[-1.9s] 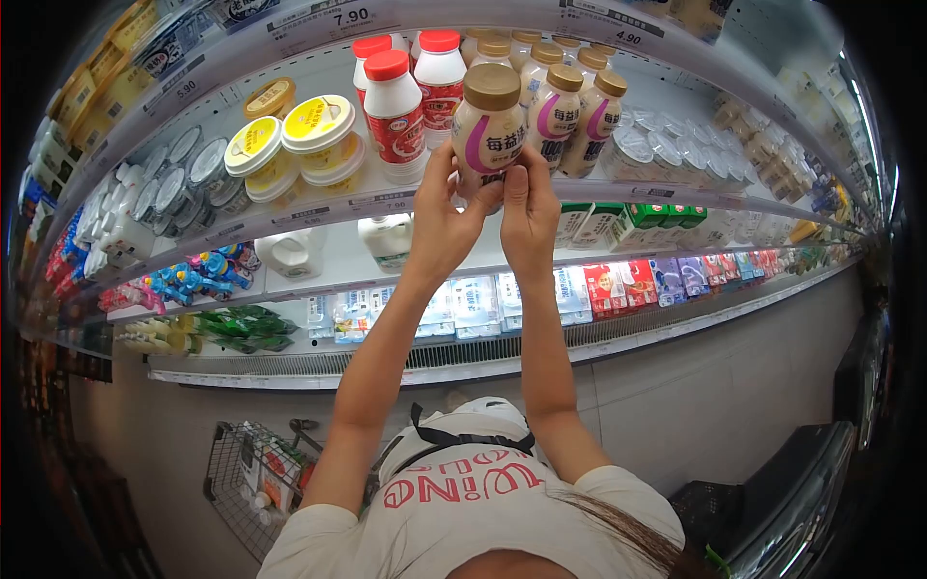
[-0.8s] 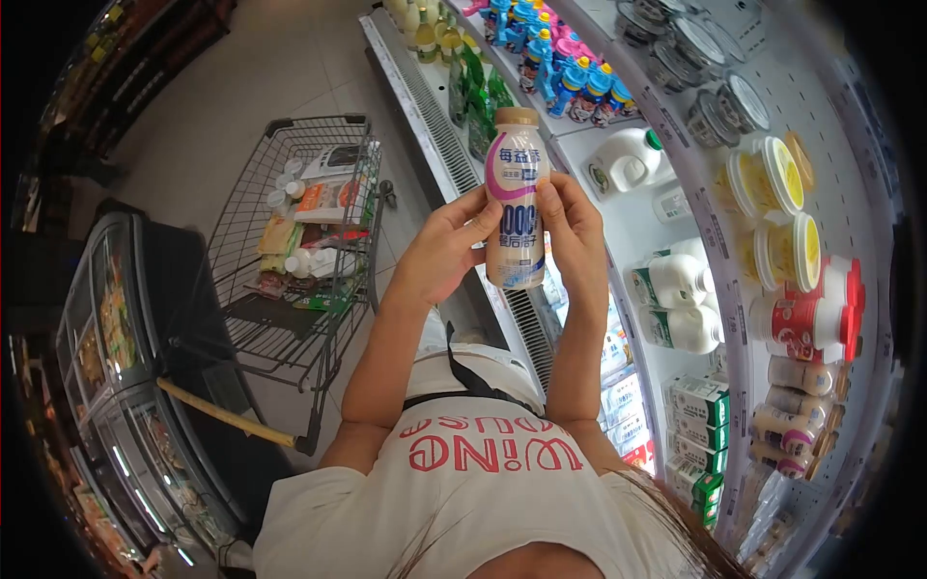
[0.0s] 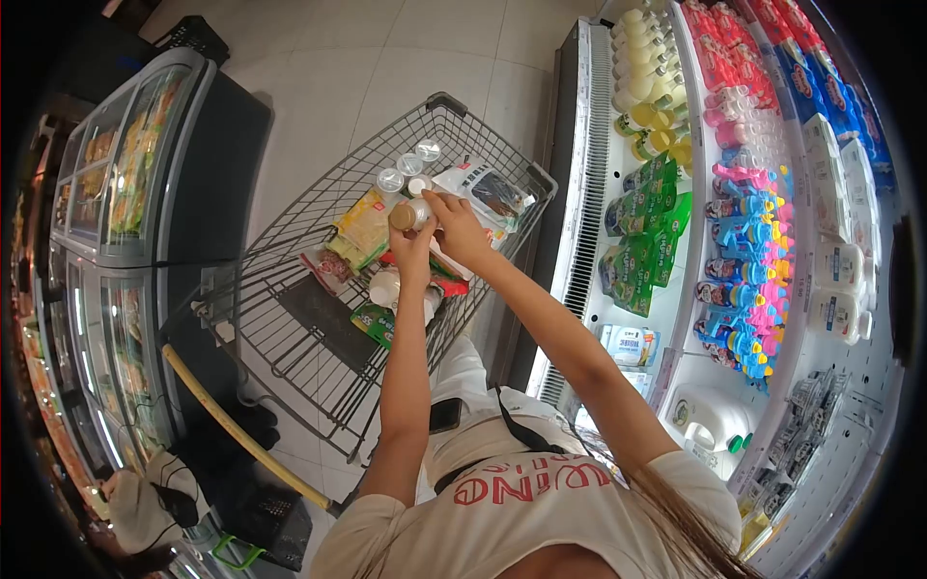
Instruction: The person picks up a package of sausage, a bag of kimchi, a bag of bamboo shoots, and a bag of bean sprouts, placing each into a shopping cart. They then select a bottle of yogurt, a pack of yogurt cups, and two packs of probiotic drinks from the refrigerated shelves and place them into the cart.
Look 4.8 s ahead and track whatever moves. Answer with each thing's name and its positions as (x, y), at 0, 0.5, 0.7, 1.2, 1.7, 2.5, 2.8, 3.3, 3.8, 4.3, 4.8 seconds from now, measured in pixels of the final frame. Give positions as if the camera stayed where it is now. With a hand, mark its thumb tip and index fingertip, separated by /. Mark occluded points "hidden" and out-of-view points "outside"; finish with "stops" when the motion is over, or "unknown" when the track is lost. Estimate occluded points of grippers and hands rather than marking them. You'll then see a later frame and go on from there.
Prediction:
beige probiotic drink bottle with gold cap: (410, 216) (438, 155) (442, 155) (432, 160) stops
yogurt bottle with red cap and red label: outside outside outside outside outside outside outside outside (685, 546) (635, 514) (603, 316)
left hand: (431, 218)/(410, 201) (450, 153)/(438, 140) (451, 157)/(440, 142) (453, 155)/(442, 131) (573, 349)/(585, 334) outside outside outside (686, 555)/(695, 537) (634, 544)/(651, 502) (603, 349)/(606, 290)
right hand: (437, 229)/(429, 192) (442, 171)/(453, 143) (454, 175)/(453, 150) (505, 206)/(505, 183) (550, 367)/(559, 353) outside outside outside (674, 568)/(689, 552) (691, 509)/(696, 487) (608, 341)/(642, 302)

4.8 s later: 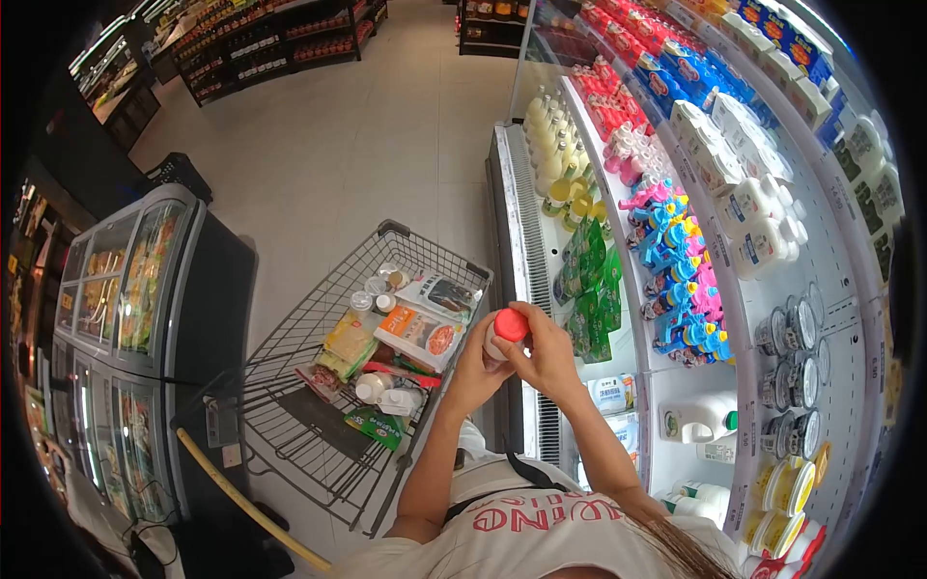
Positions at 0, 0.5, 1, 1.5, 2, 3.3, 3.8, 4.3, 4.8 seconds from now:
yogurt bottle with red cap and red label: (505, 334) (418, 253) (401, 262) stops
white yogurt bottle with blue label: (762, 246) (762, 246) (762, 246) (762, 246) (762, 246) (773, 246) (677, 324) (672, 356) (598, 372)
left hand: (518, 361)/(500, 315) (417, 252)/(403, 240) (413, 280)/(391, 264) (420, 294)/(410, 284) (460, 371)/(455, 371) (746, 248)/(754, 233) (656, 358)/(644, 310) (645, 389)/(639, 341) (590, 410)/(574, 353)
right hand: (500, 341)/(517, 307) (412, 255)/(419, 238) (394, 264)/(394, 250) (422, 285)/(419, 267) (460, 373)/(457, 356) (755, 261)/(782, 269) (688, 349)/(681, 327) (686, 374)/(671, 356) (629, 352)/(601, 352)

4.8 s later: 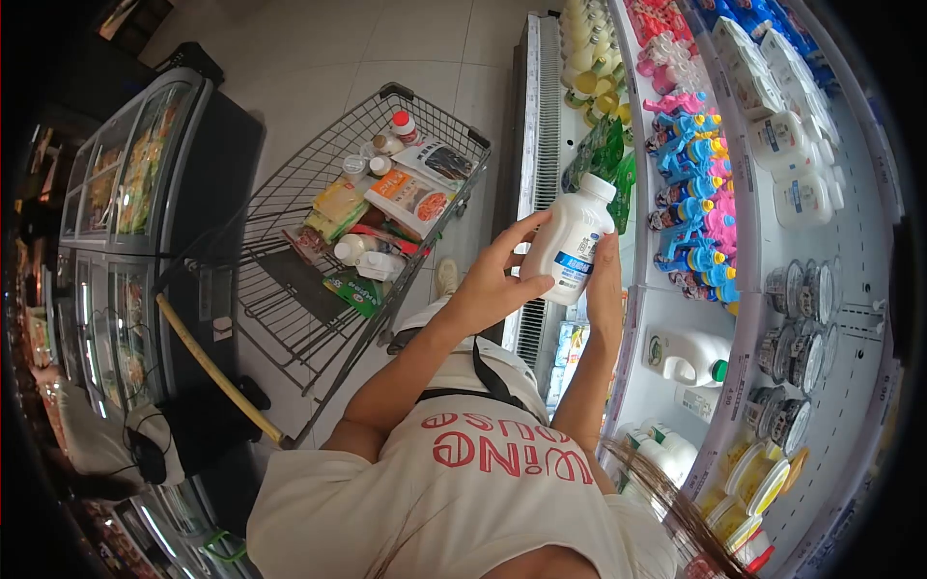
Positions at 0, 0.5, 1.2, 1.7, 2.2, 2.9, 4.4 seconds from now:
white yogurt bottle with blue label: (569, 242) (400, 190) (359, 181) (362, 123) stops
left hand: (551, 285)/(544, 214) (413, 202)/(383, 179) (361, 181)/(341, 170) (395, 220)/(386, 212) (417, 255)/(410, 261) (430, 223)/(422, 232) (751, 23)/(748, 10)
right hand: (612, 231)/(582, 228) (407, 187)/(414, 166) (359, 176)/(359, 163) (407, 208)/(409, 198) (426, 242)/(422, 233) (432, 221)/(432, 208) (805, 102)/(830, 115)

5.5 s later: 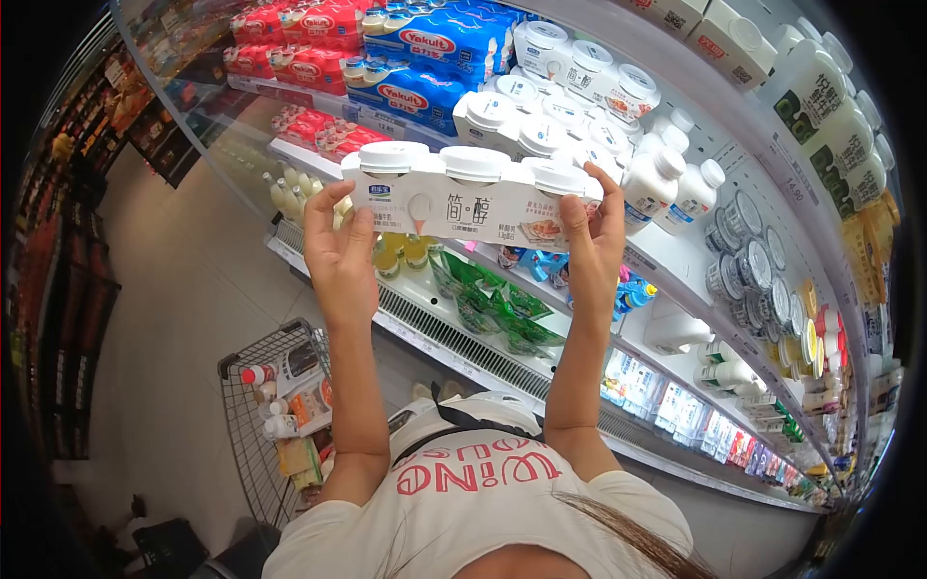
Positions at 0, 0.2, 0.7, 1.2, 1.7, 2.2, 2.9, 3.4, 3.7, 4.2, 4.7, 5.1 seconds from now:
white three-pack of yogurt cups: (471, 195) (464, 226) (425, 244) (313, 385) (284, 417) (245, 439) (259, 442) stops
blue Yakult multipack: (432, 41) (432, 41) (432, 41) (432, 41) (432, 41) (432, 41) (432, 41) (432, 41) (432, 41) (436, 33) (429, 37) (338, 136)
left hand: (368, 210)/(352, 183) (361, 246)/(343, 220) (324, 283)/(295, 256) (292, 425)/(300, 426) (289, 447)/(294, 446) (261, 469)/(269, 471) (271, 470)/(281, 475) (283, 412)/(284, 415) (321, 289)/(324, 295) (363, 44)/(358, 30) (360, 43)/(357, 22) (263, 168)/(255, 149)
right hand: (569, 195)/(583, 170) (595, 208)/(566, 187) (543, 200)/(519, 187) (319, 368)/(300, 338) (282, 387)/(260, 387) (242, 406)/(221, 409) (259, 411)/(246, 411) (312, 390)/(304, 382) (338, 300)/(334, 287) (477, 60)/(513, 42) (475, 54)/(500, 42) (416, 144)/(440, 113)

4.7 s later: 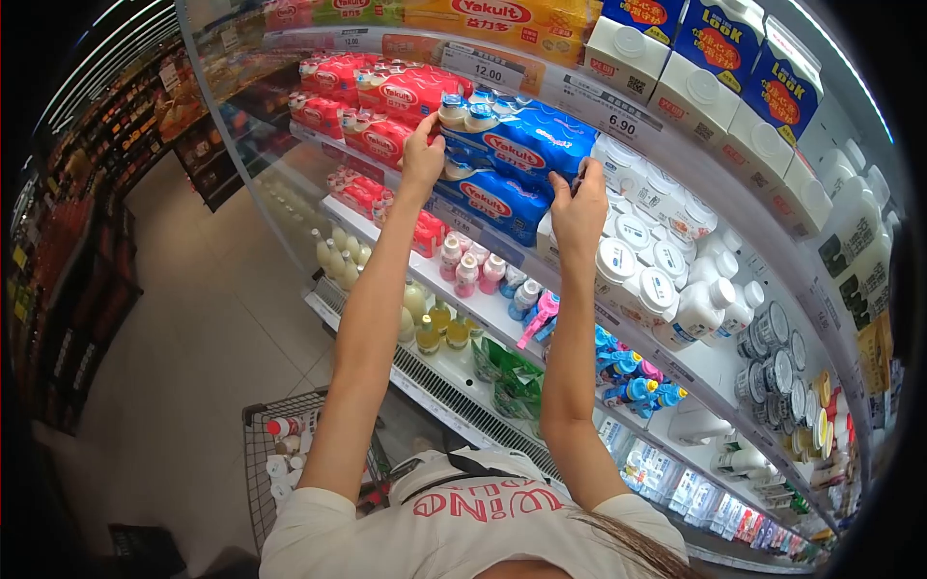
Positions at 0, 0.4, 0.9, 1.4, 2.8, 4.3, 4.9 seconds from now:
blue Yakult multipack: (511, 146) (440, 258) (385, 340) (415, 380) (318, 477) stops
left hand: (440, 137)/(438, 113) (349, 268)/(338, 243) (320, 390)/(313, 364) (382, 430)/(366, 408) (322, 497)/(320, 503) (342, 137)/(339, 128) (362, 86)/(361, 77)
right hand: (557, 177)/(581, 166) (505, 275)/(528, 245) (471, 297)/(451, 294) (463, 325)/(451, 336) (311, 465)/(306, 447) (430, 121)/(456, 105) (418, 104)/(440, 90)

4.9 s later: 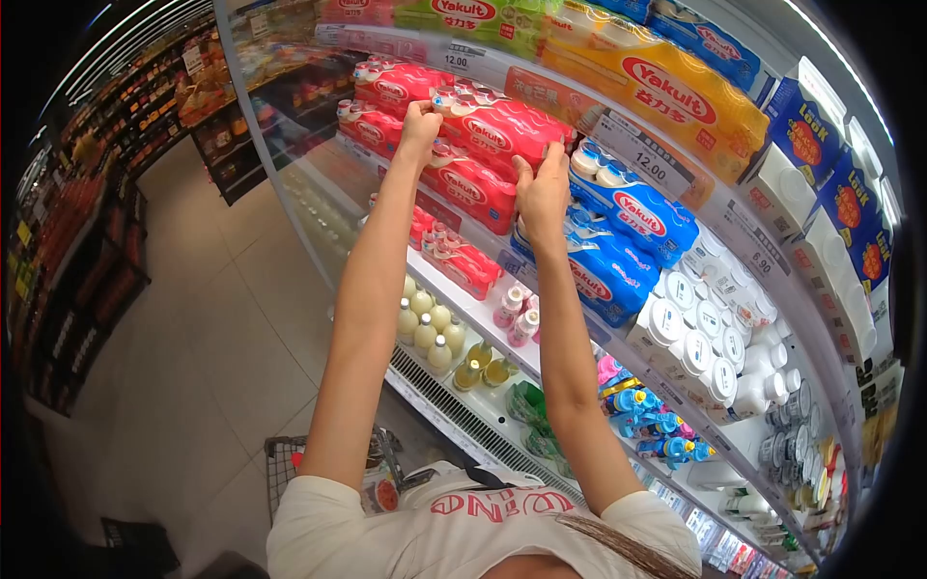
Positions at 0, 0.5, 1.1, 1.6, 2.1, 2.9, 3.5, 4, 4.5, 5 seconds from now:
red Yakult multipack: (492, 132) (454, 231) (471, 407) (454, 473) (382, 507) (338, 511) (344, 515) stops
left hand: (437, 115)/(434, 103) (389, 195)/(382, 174) (391, 441)/(379, 415) (391, 518)/(375, 491) (381, 537)/(372, 528) (345, 535)/(337, 535) (435, 565)/(426, 561) (475, 562)/(474, 556) (495, 571)/(491, 568) (482, 574)/(476, 571)
right hand: (519, 159)/(546, 146) (479, 291)/(537, 260) (560, 377)/(538, 366) (542, 426)/(521, 417) (382, 474)/(386, 462) (332, 498)/(334, 484) (484, 503)/(483, 499) (557, 511)/(559, 507) (573, 524)/(576, 521) (580, 519)/(587, 516)

